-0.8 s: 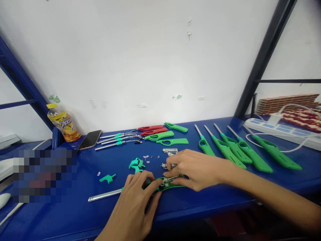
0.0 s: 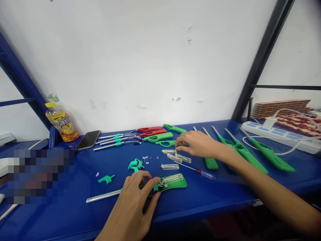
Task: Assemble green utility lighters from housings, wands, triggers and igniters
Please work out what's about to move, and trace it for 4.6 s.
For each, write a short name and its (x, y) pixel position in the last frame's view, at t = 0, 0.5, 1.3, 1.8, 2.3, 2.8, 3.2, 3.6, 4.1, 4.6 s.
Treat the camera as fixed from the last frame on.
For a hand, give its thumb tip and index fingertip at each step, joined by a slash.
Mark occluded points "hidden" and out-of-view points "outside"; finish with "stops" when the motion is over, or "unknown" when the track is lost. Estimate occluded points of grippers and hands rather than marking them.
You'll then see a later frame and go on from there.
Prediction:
green housing cover half: (170, 143) (170, 143) (153, 150) (152, 173) (157, 168) (161, 169) (159, 173) (159, 183) (158, 180) (161, 182)
green lighter body with metal wand: (163, 184) (162, 185) (159, 186) (159, 186) (159, 186) (159, 186) (159, 186) (155, 192) (154, 187) (156, 189)
left hand: (154, 190)/(162, 179) (152, 188)/(159, 177) (130, 172)/(132, 155) (131, 175)/(137, 172) (129, 172)/(132, 174) (133, 175)/(135, 180) (132, 179)/(135, 178) (134, 189)/(142, 186) (132, 184)/(143, 183) (134, 184)/(143, 180)
right hand: (178, 148)/(177, 148) (177, 146)/(171, 140) (170, 160)/(157, 151) (170, 174)/(153, 157) (164, 153)/(170, 185) (166, 146)/(177, 181) (169, 177)/(164, 171) (171, 193)/(167, 179) (172, 189)/(169, 180) (173, 188)/(165, 176)

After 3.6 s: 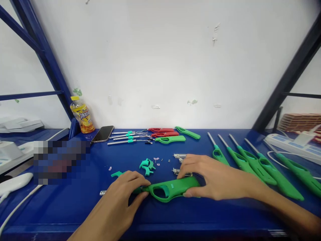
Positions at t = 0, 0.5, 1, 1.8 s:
right hand: (185, 201)/(180, 185) (184, 196)/(180, 186) (186, 195)/(178, 181) (188, 194)/(178, 181)

